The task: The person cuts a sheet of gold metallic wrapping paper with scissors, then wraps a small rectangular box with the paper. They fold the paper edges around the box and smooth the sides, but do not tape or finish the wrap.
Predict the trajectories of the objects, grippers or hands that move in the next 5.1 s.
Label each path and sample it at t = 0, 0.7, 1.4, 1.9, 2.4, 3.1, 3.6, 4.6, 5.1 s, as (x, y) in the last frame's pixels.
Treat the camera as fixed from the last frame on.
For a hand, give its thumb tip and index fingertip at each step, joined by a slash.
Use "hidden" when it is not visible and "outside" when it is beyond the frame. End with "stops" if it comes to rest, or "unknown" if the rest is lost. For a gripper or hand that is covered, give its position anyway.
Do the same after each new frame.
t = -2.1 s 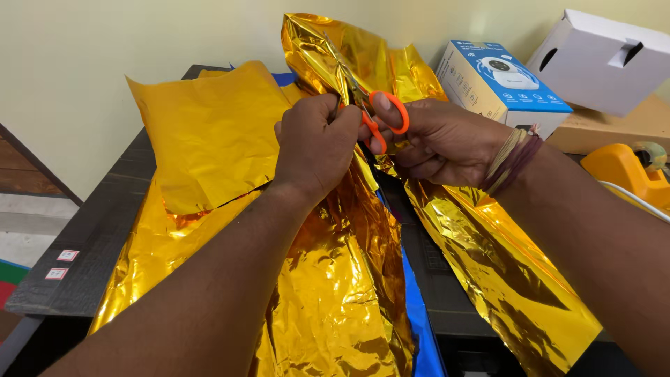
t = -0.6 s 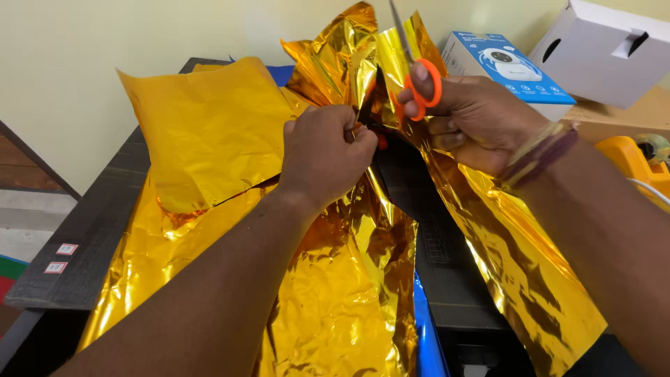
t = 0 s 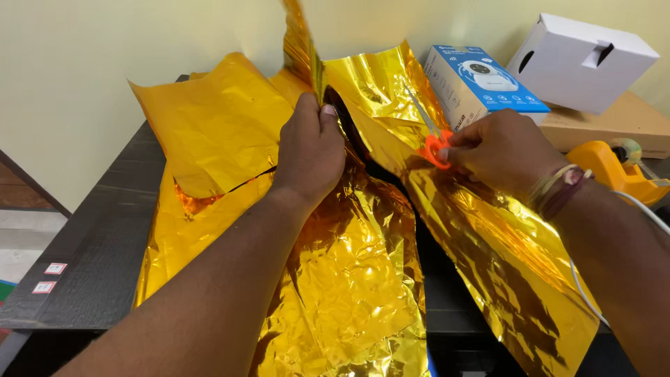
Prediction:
orange-handled scissors: (431, 134) (445, 164) (456, 187) (456, 187) (456, 187) (456, 187) (463, 205) (561, 204) (631, 216)
cut piece of gold wrapping paper: (445, 194) (439, 205) (447, 210) (438, 212) (445, 212) (426, 208) (426, 208) (425, 195) (404, 181)
large gold wrapping paper sheet: (304, 251) (295, 262) (259, 325) (208, 283) (167, 333) (117, 274) (77, 346) outside outside
blue metallic wrapping paper: (431, 367) (431, 367) (431, 367) (431, 367) (343, 280) (268, 273) (285, 296) (277, 262) (277, 262)
left hand: (329, 106)/(324, 115) (339, 119)/(307, 102) (292, 140)/(268, 108) (203, 159)/(198, 131) (345, 222)/(294, 193) (257, 206)/(247, 187) (314, 198)/(294, 169) (418, 291)/(392, 250) (402, 271)/(375, 229)
right hand: (447, 157)/(452, 152) (455, 178)/(469, 171) (388, 258)/(381, 232) (462, 219)/(466, 193) (463, 226)/(471, 201) (461, 224)/(472, 200) (467, 225)/(466, 213) (597, 223)/(592, 212) (661, 235)/(660, 223)

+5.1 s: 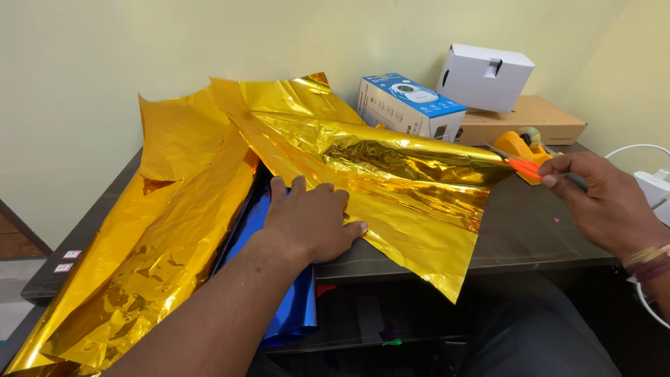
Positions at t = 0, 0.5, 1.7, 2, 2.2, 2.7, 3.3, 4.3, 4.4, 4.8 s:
orange-handled scissors: (519, 164) (517, 190) stops
cut piece of gold wrapping paper: (361, 168) (359, 172) (351, 185) (346, 178) (333, 184) (282, 184) (265, 188) (262, 190) (265, 185) (279, 177)
left hand: (361, 228)/(339, 203) (363, 227)/(339, 205) (395, 216)/(360, 218) (386, 214)/(364, 203) (379, 222)/(342, 218) (369, 201)/(342, 186) (346, 194)/(292, 190) (365, 230)/(332, 194) (358, 228)/(328, 197) (336, 227)/(321, 196)
right hand: (548, 179)/(548, 172) (530, 207)/(534, 202) (471, 168)/(504, 139) (463, 178)/(465, 182) (455, 182)/(453, 177) (440, 212)/(433, 203) (447, 204)/(436, 199) (414, 143)/(441, 105) (411, 141)/(444, 106) (425, 138)/(464, 109)

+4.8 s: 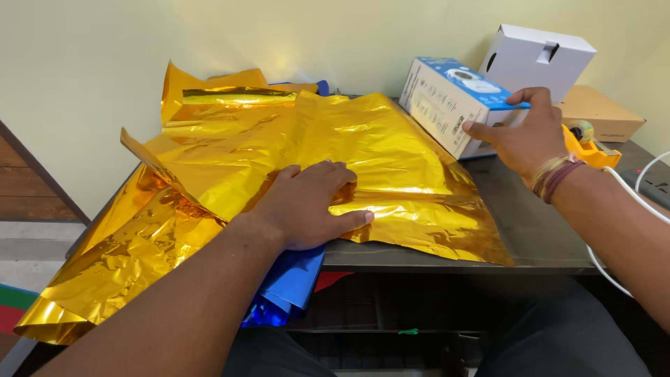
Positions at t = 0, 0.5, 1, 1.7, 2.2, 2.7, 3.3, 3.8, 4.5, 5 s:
cut piece of gold wrapping paper: (309, 162) (309, 165) (322, 158) (322, 158) (329, 160) (340, 160) (341, 163) (335, 165) (344, 149) (354, 151)
blue and white camera box: (462, 107) (489, 78) (451, 135) (443, 139) (443, 139) (446, 138) (433, 133) (419, 139) (409, 138) (412, 143)
left hand: (366, 219)/(350, 185) (386, 202)/(368, 185) (404, 228)/(388, 200) (403, 237)/(388, 194) (406, 239)/(397, 202) (426, 235)/(432, 127) (434, 198)/(421, 128) (413, 198)/(410, 120) (400, 197)/(415, 123) (393, 208)/(411, 124)
right hand: (465, 130)/(514, 100) (492, 98)/(551, 66) (445, 168)/(508, 125) (487, 184)/(524, 142) (509, 188)/(513, 189) (524, 156)/(517, 143) (541, 129)/(515, 116) (477, 114)/(468, 113) (489, 130)/(481, 107) (442, 171)/(448, 140)

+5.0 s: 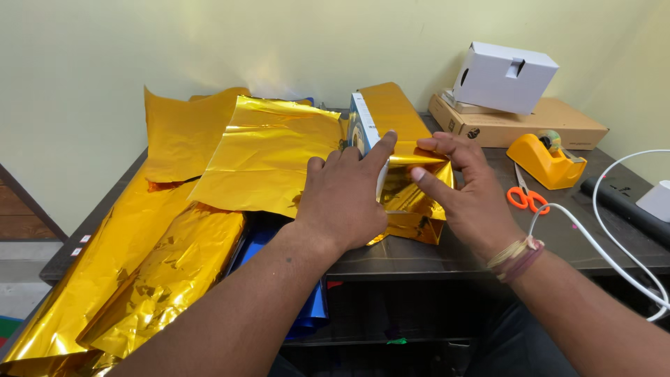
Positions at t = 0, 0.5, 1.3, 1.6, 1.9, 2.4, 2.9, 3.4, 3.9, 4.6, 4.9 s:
cut piece of gold wrapping paper: (335, 157) (338, 171) (331, 161) (364, 146) (398, 143) (402, 153) (400, 145) (430, 163) (424, 165) (432, 172) (434, 177)
blue and white camera box: (389, 150) (391, 150) (390, 150) (393, 153) (392, 164) (392, 164) (384, 160) (409, 163) (408, 165) (413, 170) (415, 173)
left hand: (372, 210)/(387, 131) (284, 161)/(250, 132) (262, 145)/(244, 141) (345, 84)/(337, 93) (412, 92)/(403, 86) (455, 185)/(400, 134) (388, 184)/(397, 153) (353, 159)/(376, 149) (349, 162)/(371, 136) (337, 166)/(366, 146) (338, 162)/(367, 140)
right hand: (417, 175)/(422, 147) (455, 166)/(428, 147) (431, 175)/(425, 149) (429, 176)/(424, 150) (438, 171)/(430, 151) (487, 153)/(443, 135) (490, 150)/(470, 140) (499, 118)/(499, 73) (499, 122)/(488, 104) (527, 134)/(512, 85) (498, 126)/(474, 122)

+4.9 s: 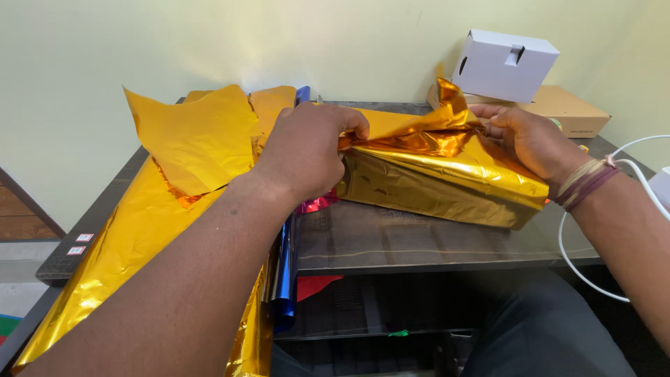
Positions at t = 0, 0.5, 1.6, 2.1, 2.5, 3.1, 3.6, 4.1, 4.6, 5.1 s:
cut piece of gold wrapping paper: (429, 168) (429, 169) (423, 152) (422, 153) (415, 155) (416, 153) (410, 145) (412, 150) (419, 150) (409, 140)
blue and white camera box: (410, 164) (410, 166) (407, 152) (406, 152) (405, 153) (406, 152) (407, 146) (409, 151) stops
left hand: (331, 155)/(360, 132) (329, 156)/(358, 134) (333, 153)/(361, 136) (332, 156)/(361, 137) (333, 155)/(361, 137) (330, 153)/(359, 136) (344, 150)/(366, 139) (361, 154)/(372, 150) (369, 147)/(366, 118) (381, 111)/(360, 113)
right hand: (493, 115)/(469, 111) (493, 128)/(499, 112) (556, 103)/(568, 89) (532, 139)/(528, 99) (516, 139)/(496, 118) (542, 97)/(541, 91) (459, 160)/(455, 145) (463, 167)/(462, 150) (476, 161)/(516, 140) (460, 170)/(474, 158)

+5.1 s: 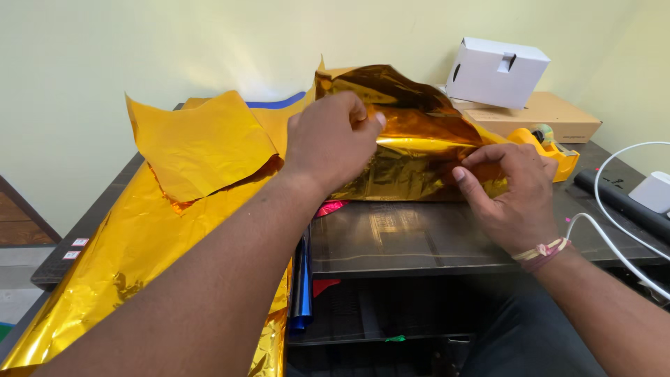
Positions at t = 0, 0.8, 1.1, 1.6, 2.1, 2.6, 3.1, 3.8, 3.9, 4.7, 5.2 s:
cut piece of gold wrapping paper: (408, 147) (407, 159) (416, 175) (416, 174) (412, 176) (406, 177) (386, 217) (409, 244) (408, 243) (439, 250) (444, 256)
blue and white camera box: (410, 156) (409, 161) (413, 162) (403, 159) (423, 146) (416, 141) (398, 138) (410, 146) stops
left hand: (381, 117)/(361, 119) (407, 142)/(367, 135) (415, 122)/(391, 145) (414, 137)/(381, 139) (409, 157)/(398, 140) (393, 210)/(400, 141) (465, 231)/(421, 156) (390, 211)/(367, 190) (391, 211)/(367, 191) (427, 239)/(381, 208) (427, 237)/(383, 204)
right hand: (458, 176)/(472, 164) (449, 180)/(457, 154) (478, 157)/(464, 156) (496, 156)/(457, 173) (509, 148)/(473, 164) (521, 149)/(485, 156) (456, 188)/(486, 151) (456, 189)/(498, 147) (456, 190)/(507, 140) (457, 181)/(481, 146) (455, 175)/(470, 136)

